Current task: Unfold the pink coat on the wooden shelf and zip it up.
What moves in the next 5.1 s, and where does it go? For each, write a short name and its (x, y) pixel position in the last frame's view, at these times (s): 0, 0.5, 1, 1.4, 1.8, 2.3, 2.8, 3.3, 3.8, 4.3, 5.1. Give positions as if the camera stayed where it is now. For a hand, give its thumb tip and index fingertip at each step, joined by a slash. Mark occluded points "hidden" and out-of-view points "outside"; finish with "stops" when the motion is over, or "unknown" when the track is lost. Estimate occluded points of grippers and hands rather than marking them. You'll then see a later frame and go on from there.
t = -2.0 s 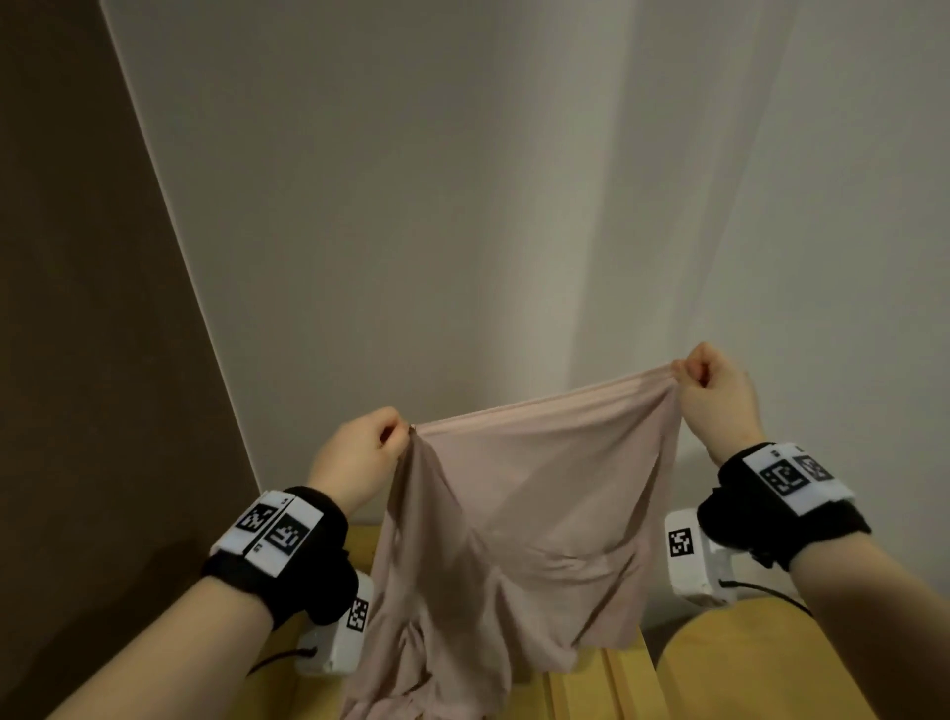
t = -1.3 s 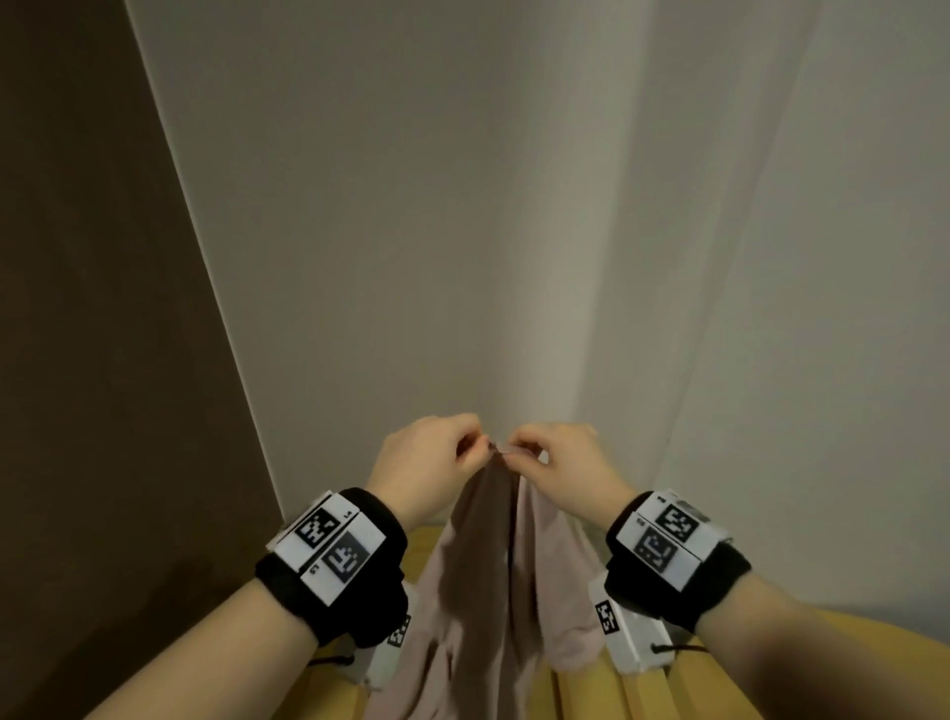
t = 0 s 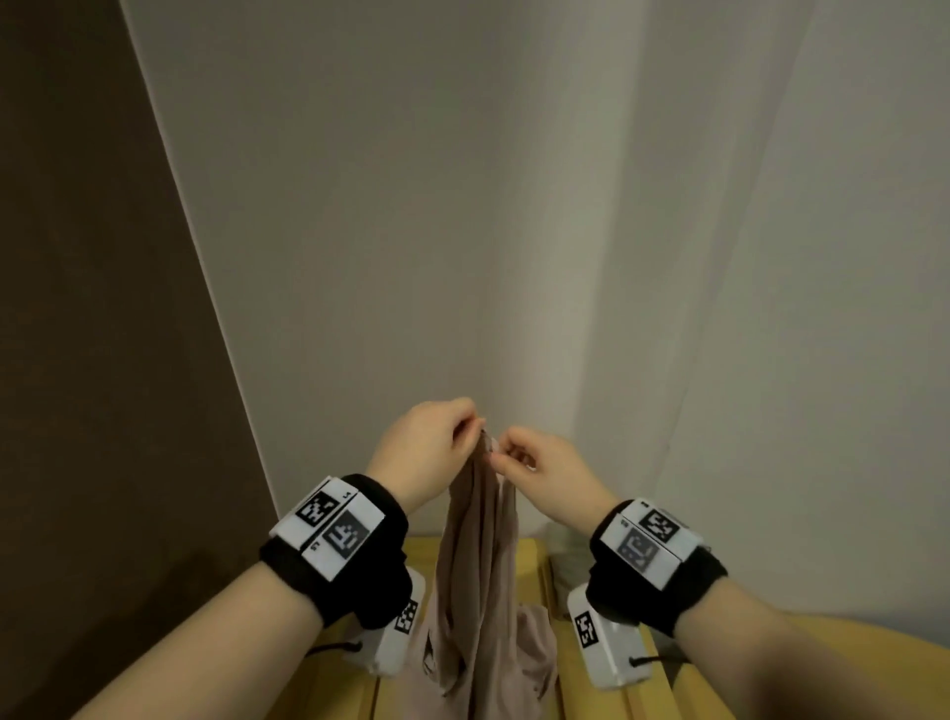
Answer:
pink hooded zip-up coat: (475, 594) (480, 578) (510, 570) (503, 553) (496, 556) (475, 568) (443, 557) (462, 560) (470, 540) (499, 537) (478, 563)
left hand: (481, 418)/(463, 440) (445, 423)/(432, 459) (487, 525)/(499, 502) (476, 481)/(449, 481) (375, 433)/(387, 430) (409, 436)/(399, 444) (359, 329)/(363, 358) (381, 420)/(368, 389) (391, 392)/(360, 403) (368, 364)/(383, 368) (513, 421)/(495, 418)
right hand: (485, 458)/(507, 470) (499, 434)/(509, 463) (526, 420)/(549, 436) (566, 418)/(590, 431) (575, 422)/(598, 434) (567, 443)/(580, 429) (538, 463)/(545, 459) (600, 412)/(602, 407) (626, 372)/(624, 373) (610, 357)/(609, 371) (508, 384)/(546, 397)

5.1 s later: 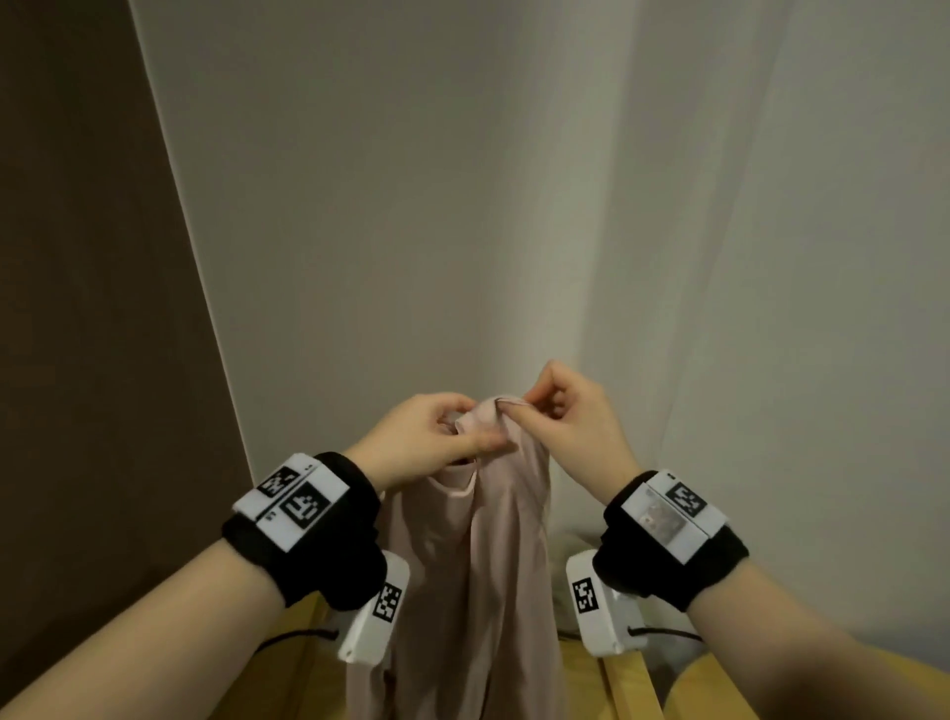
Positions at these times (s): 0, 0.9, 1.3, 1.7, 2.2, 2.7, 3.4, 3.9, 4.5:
pink hooded zip-up coat: (472, 572) (447, 536) (444, 523) (464, 549) (459, 546) (446, 545) (438, 532) (442, 547) (473, 522)
left hand: (506, 434)/(489, 431) (433, 367)/(462, 365) (403, 373)/(434, 369) (486, 443)/(478, 406) (476, 405)/(465, 437) (456, 396)/(448, 437) (450, 386)/(448, 352) (402, 396)/(402, 366) (404, 331)/(375, 389)
right hand: (501, 399)/(537, 410) (477, 501)/(474, 489) (535, 424)/(546, 426) (523, 367)/(508, 363) (505, 400)/(501, 389) (499, 484)/(490, 494) (474, 489)/(470, 456) (516, 456)/(528, 476) (588, 344)/(583, 363)

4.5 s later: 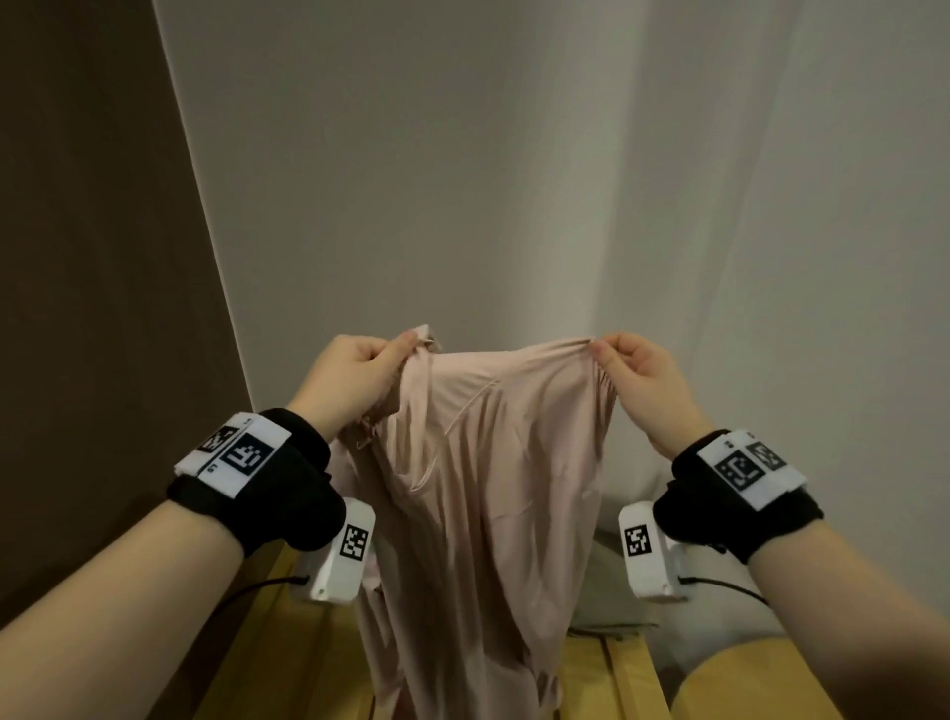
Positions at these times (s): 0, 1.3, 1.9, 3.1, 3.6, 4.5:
pink hooded zip-up coat: (478, 512) (469, 535) (487, 538) (491, 490) (483, 516) (479, 650)
left hand: (412, 327)/(384, 383) (389, 338)/(359, 382) (405, 323)/(355, 365) (321, 286)/(331, 297) (321, 314)/(289, 334) (314, 543)/(303, 566)
right hand: (592, 341)/(587, 359) (605, 385)/(579, 389) (599, 415)/(626, 410) (651, 338)/(653, 339) (665, 341)/(690, 369) (649, 523)/(646, 526)

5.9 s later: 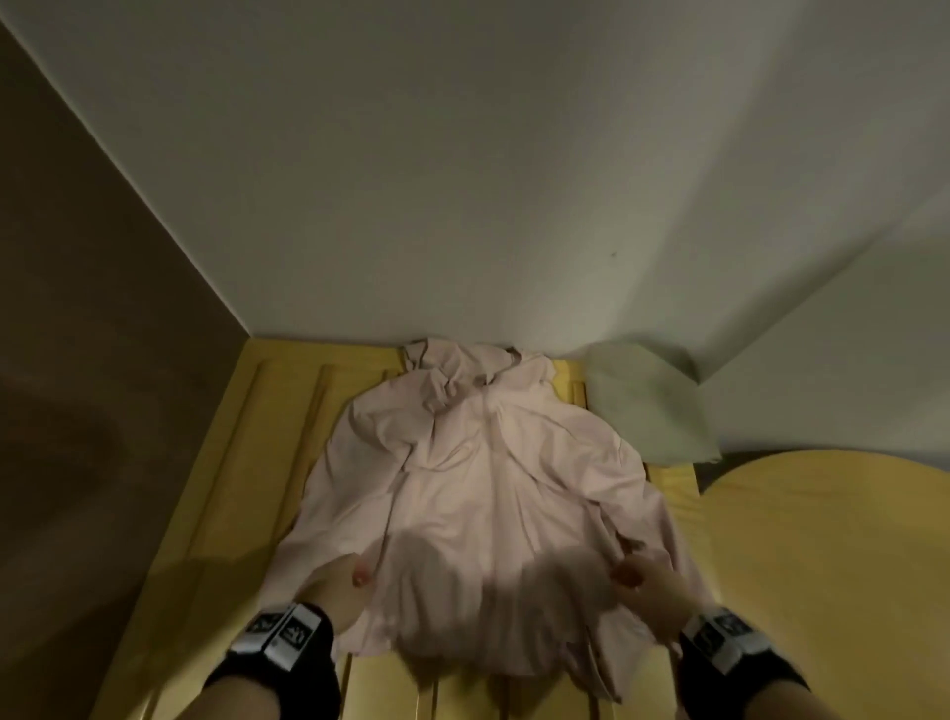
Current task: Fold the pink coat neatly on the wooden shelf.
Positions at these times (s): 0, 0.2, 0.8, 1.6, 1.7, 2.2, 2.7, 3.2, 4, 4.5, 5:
pink hooded zip-up coat: (487, 512) (489, 512) (487, 509) (482, 527) (483, 521) (484, 532) (480, 544) (479, 558) (479, 580) (478, 591) (478, 604)
left hand: (369, 572)/(370, 579) (379, 621)/(367, 607) (371, 637)/(361, 625) (322, 560)/(327, 557) (315, 556)/(321, 556) (365, 656)/(338, 657) (318, 636)/(306, 646) (339, 679)/(323, 672) outside/(309, 714) (288, 696)/(287, 681) outside/(261, 704)
right hand: (605, 583)/(608, 574) (588, 645)/(614, 601) (645, 639)/(639, 647) (619, 664)/(628, 647) (641, 641)/(640, 650) (657, 582)/(655, 578) (646, 660)/(646, 611) (625, 671)/(630, 642) (619, 708)/(635, 678) (649, 705)/(659, 700) outside

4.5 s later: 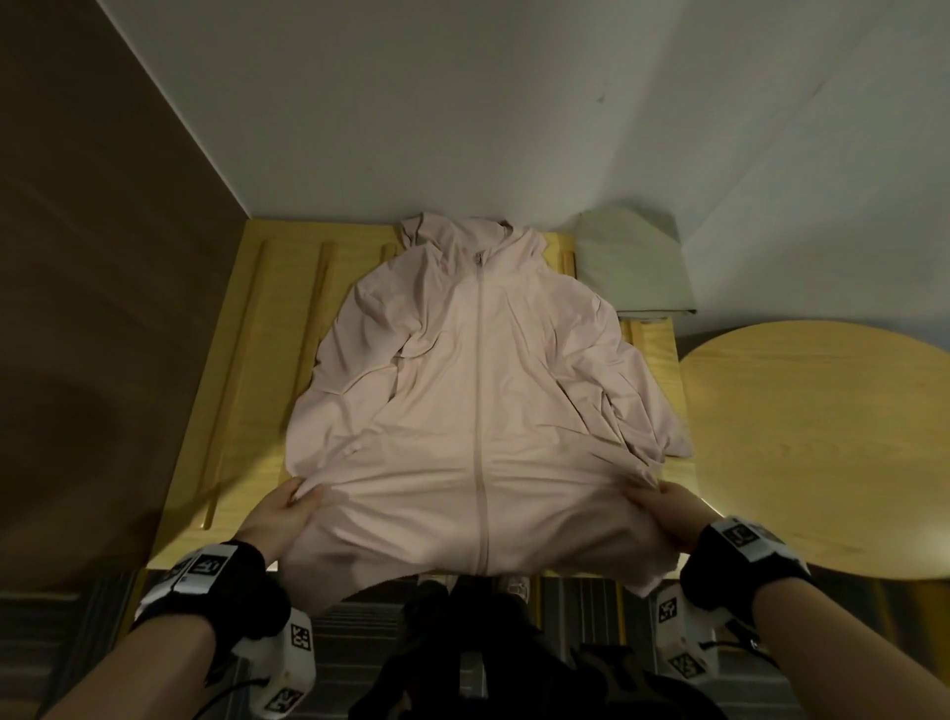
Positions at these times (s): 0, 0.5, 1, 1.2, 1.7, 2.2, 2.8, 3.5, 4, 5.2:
pink hooded zip-up coat: (479, 413) (480, 418) (482, 414) (483, 415) (482, 431) (481, 419) (485, 403) (478, 387) stops
left hand: (326, 486)/(324, 482) (310, 519)/(304, 499) (308, 519)/(302, 483) (300, 516)/(285, 497) (308, 570)/(294, 547) (326, 471)/(330, 479) (324, 466)/(325, 462) (171, 370)/(176, 376) (209, 342)/(202, 363) (185, 306)/(165, 303)
right hand: (621, 490)/(630, 493) (610, 556)/(611, 522) (633, 485)/(643, 490) (630, 509)/(638, 500) (634, 580)/(639, 513) (564, 482)/(552, 449) (500, 456)/(472, 407) (460, 432)/(462, 386) stops

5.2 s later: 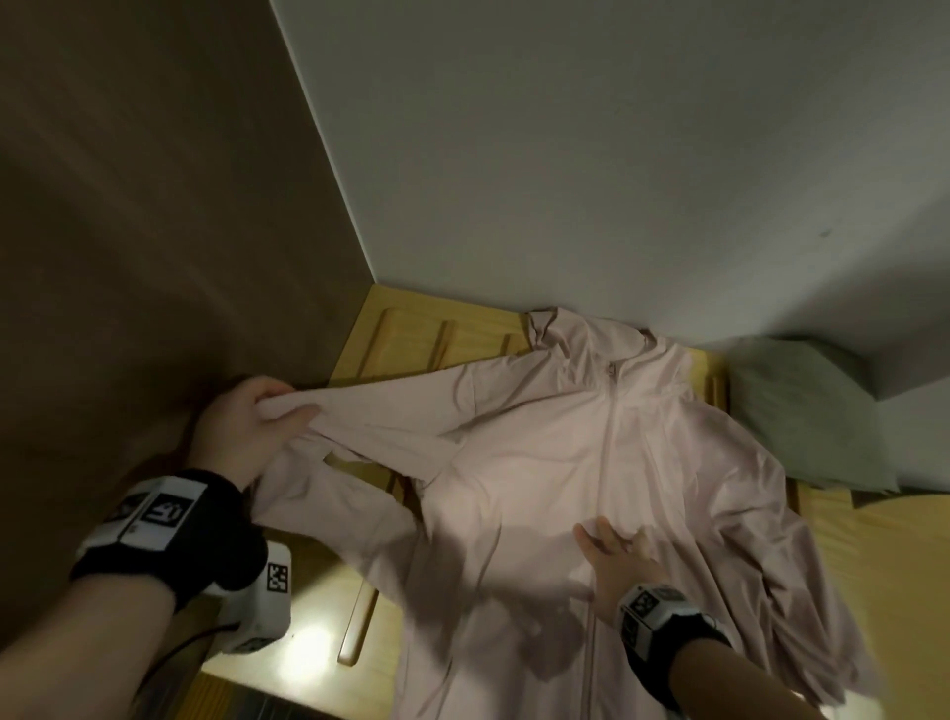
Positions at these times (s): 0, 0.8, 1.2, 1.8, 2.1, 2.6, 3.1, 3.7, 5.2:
pink hooded zip-up coat: (586, 520) (583, 505) (583, 505) (583, 505) (578, 488) (577, 481) (585, 475) (591, 471) (578, 512)
left hand: (312, 404)/(293, 397) (458, 492)/(474, 437) (516, 532)/(549, 476) (549, 419)/(556, 392) (556, 358)/(552, 352) (583, 339)/(537, 335) (603, 331)/(604, 320) (607, 302)/(619, 305) (605, 438)/(580, 422)
right hand: (578, 588)/(575, 526) (587, 584)/(570, 530) (648, 531)/(646, 468) (652, 499)/(655, 429) (653, 497)/(654, 428) (648, 495)/(650, 428) (651, 492)/(649, 427) (651, 495)/(651, 425) (651, 502)/(655, 425)

